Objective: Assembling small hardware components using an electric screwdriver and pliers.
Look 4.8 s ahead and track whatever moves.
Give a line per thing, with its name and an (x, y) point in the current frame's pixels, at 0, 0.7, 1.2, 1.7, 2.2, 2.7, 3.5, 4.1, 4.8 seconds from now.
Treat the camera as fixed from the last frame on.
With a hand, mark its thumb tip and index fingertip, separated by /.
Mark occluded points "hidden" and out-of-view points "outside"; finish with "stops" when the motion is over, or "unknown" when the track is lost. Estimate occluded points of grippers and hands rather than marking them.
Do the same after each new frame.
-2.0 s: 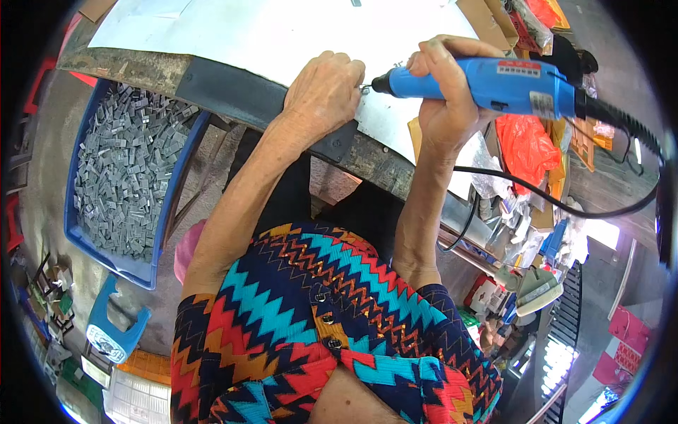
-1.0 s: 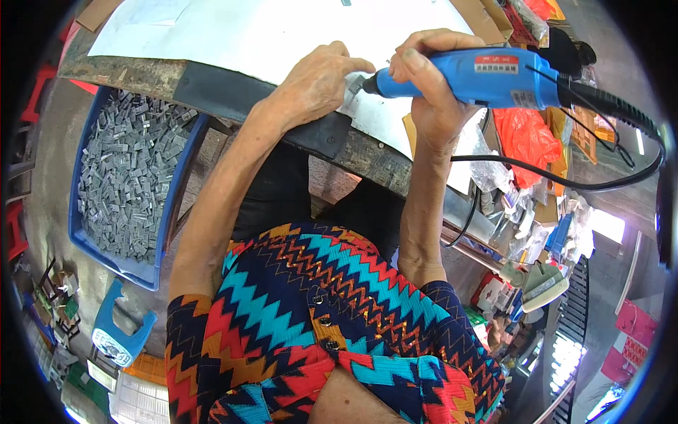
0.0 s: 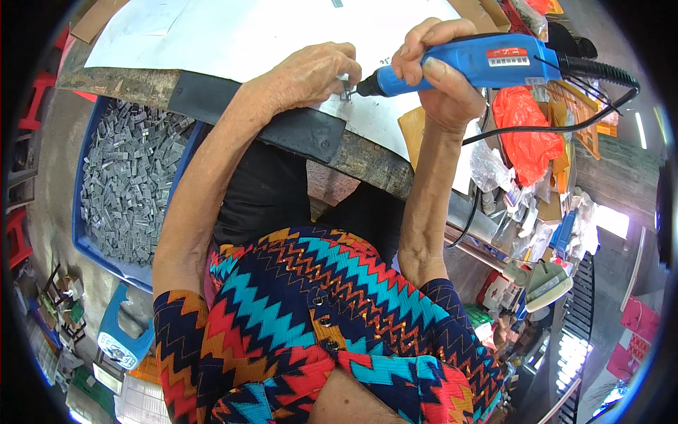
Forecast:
blue electric screwdriver: (466, 66) (459, 56) (458, 70) (458, 76) (460, 78) (460, 81) (469, 100) (499, 158) (493, 135)
small gray metal plate: (345, 91) (347, 92) (346, 98) (348, 101) (347, 101) (348, 101) (351, 102) (345, 100) (203, 123)
left hand: (338, 84)/(352, 79) (340, 81)/(350, 80) (337, 87)/(340, 81) (335, 97)/(333, 88) (337, 99)/(337, 93) (339, 99)/(337, 92) (342, 99)/(334, 95) (338, 100)/(332, 93) (182, 136)/(189, 127)
right hand: (438, 65)/(438, 35) (402, 54)/(415, 24) (398, 60)/(412, 40) (395, 54)/(411, 43) (403, 54)/(404, 49) (403, 51)/(399, 45) (398, 70)/(426, 54) (486, 142)/(515, 125) (486, 108)/(498, 92)

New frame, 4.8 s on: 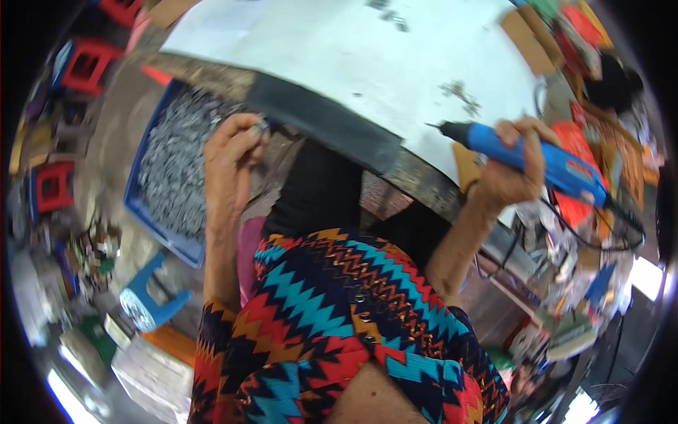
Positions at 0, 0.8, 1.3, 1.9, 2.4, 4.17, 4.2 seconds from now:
blue electric screwdriver: (524, 155) (499, 144) (501, 148) (492, 154) (411, 226) (405, 245) (405, 245)
small gray metal plate: (262, 126) (225, 141) (220, 143) (225, 146) (308, 221) (459, 157) (456, 156)
left hand: (242, 135)/(248, 128) (217, 146)/(222, 140) (213, 148)/(219, 140) (225, 146)/(228, 137) (307, 208)/(311, 189) (459, 159)/(457, 155) (458, 159)/(456, 154)
right hand: (517, 127)/(529, 111) (520, 130)/(524, 117) (521, 134)/(526, 120) (526, 149)/(526, 131) (405, 252)/(423, 220) (512, 226)/(523, 213) (501, 222)/(514, 207)

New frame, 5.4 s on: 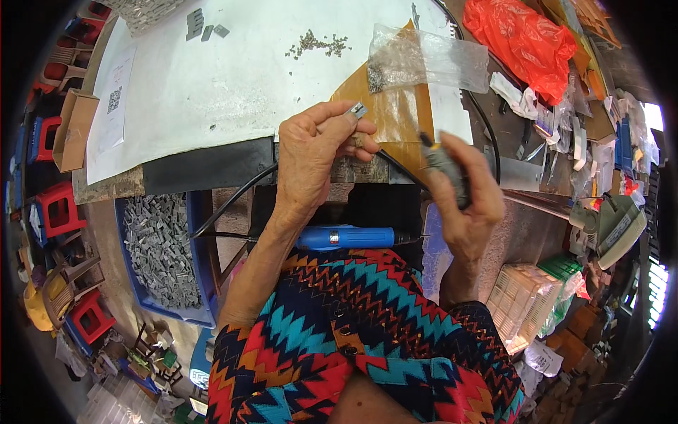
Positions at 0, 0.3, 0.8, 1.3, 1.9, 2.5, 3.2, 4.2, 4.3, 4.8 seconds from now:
blue electric screwdriver: (345, 237) (345, 237) (345, 237) (345, 237) (345, 237) (345, 237) (345, 237) (483, 213) (522, 231) (443, 74)
small gray metal plate: (357, 111) (355, 112) (355, 112) (355, 116) (361, 121) (333, 118) hidden hidden hidden hidden
gray-handled manual screwdriver: (441, 164) (407, 162) (406, 164) (404, 169) (397, 183) (393, 177) hidden hidden hidden hidden
left hand: (353, 115)/(361, 108) (353, 116)/(360, 109) (353, 117)/(359, 108) (357, 124)/(359, 112) (359, 131)/(365, 120) (342, 123)/(347, 113) (134, 252)/(138, 250) (201, 182)/(203, 170) (224, 170)/(226, 156) (281, 78)/(275, 71)
right hand: (450, 165)/(480, 127) (406, 173)/(411, 139) (405, 176)/(411, 141) (405, 181)/(409, 147) (393, 189)/(396, 158) (392, 186)/(397, 155) (508, 130)/(517, 113) (408, 236)/(420, 190) (480, 239)/(506, 180) (420, 66)/(446, 22)

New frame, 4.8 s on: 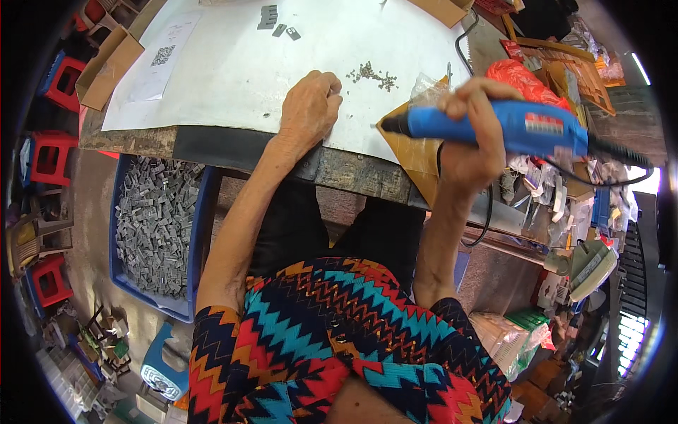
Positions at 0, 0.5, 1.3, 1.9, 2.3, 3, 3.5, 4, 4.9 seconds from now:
blue electric screwdriver: (487, 125) (434, 48) (466, 109) (469, 113) (466, 114) (472, 113) (485, 135) (486, 142) (494, 163)
bunch of gray metal plates: (276, 23) (276, 23) (276, 23) (276, 23) (276, 23) (276, 23) (279, 26) (284, 31) (296, 74)
left hand: (336, 95)/(332, 87) (343, 103)/(338, 91) (360, 117)/(352, 109) (354, 118)/(351, 113) (357, 121)/(355, 116) (355, 121)/(356, 109) (273, 28)/(269, 11) (308, 33)/(296, 14) (290, 97)/(290, 82)
right hand: (477, 117)/(498, 95) (400, 26)/(410, 22) (474, 78)/(487, 72) (472, 84)/(489, 75) (472, 82)/(484, 73) (464, 75)/(485, 61) (501, 116)/(508, 99) (505, 137)/(507, 111) (496, 147)/(513, 130)

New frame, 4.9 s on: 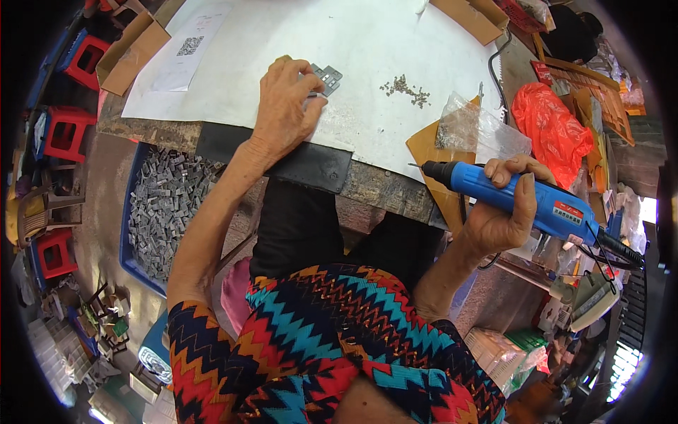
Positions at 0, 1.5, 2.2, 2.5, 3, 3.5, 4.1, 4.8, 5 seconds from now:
blue electric screwdriver: (517, 196) (518, 204) (476, 115) (459, 97) (441, 85) (427, 83) (409, 74) (410, 60) (405, 67)
small gray metal plate: hidden (351, 116) (362, 130) (355, 129) stops
left hand: (316, 103)/(317, 87) (348, 121)/(341, 112) (355, 131)/(354, 127) (345, 130)/(344, 126) (348, 130)/(344, 126) (348, 133)/(344, 125) (348, 133)/(344, 124) (346, 132)/(342, 128) (345, 133)/(341, 131)
right hand: (522, 181)/(540, 165) (520, 186)/(539, 172) (455, 85)/(477, 65) (439, 69)/(449, 48) (406, 64)/(422, 35) (388, 61)/(406, 38) (360, 64)/(369, 49) (349, 60)/(369, 46) (341, 62)/(366, 46)

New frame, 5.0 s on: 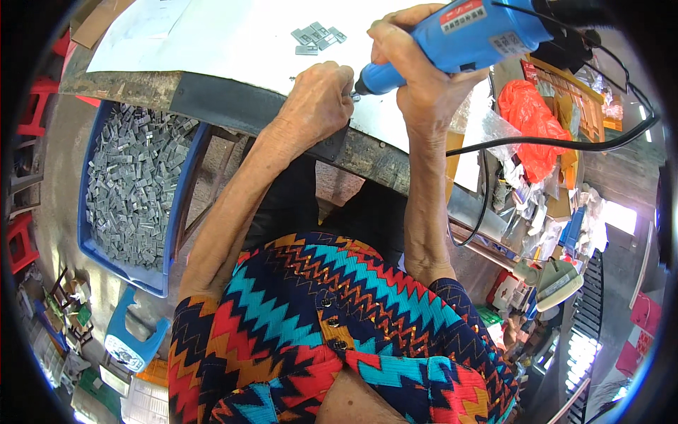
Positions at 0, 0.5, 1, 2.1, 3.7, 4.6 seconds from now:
blue electric screwdriver: (450, 45) (476, 66) (497, 104) (504, 153) (499, 158) (499, 163)
left hand: (342, 97)/(339, 94) (344, 97)/(340, 87) (350, 99)/(356, 81) (378, 118)/(376, 109) (378, 132)/(378, 123) (374, 124)/(371, 121)
right hand: (382, 21)/(413, 13) (419, 39)/(433, 24) (461, 65)/(481, 52) (524, 142)/(532, 129) (534, 155)/(533, 144) (530, 157)/(532, 148)

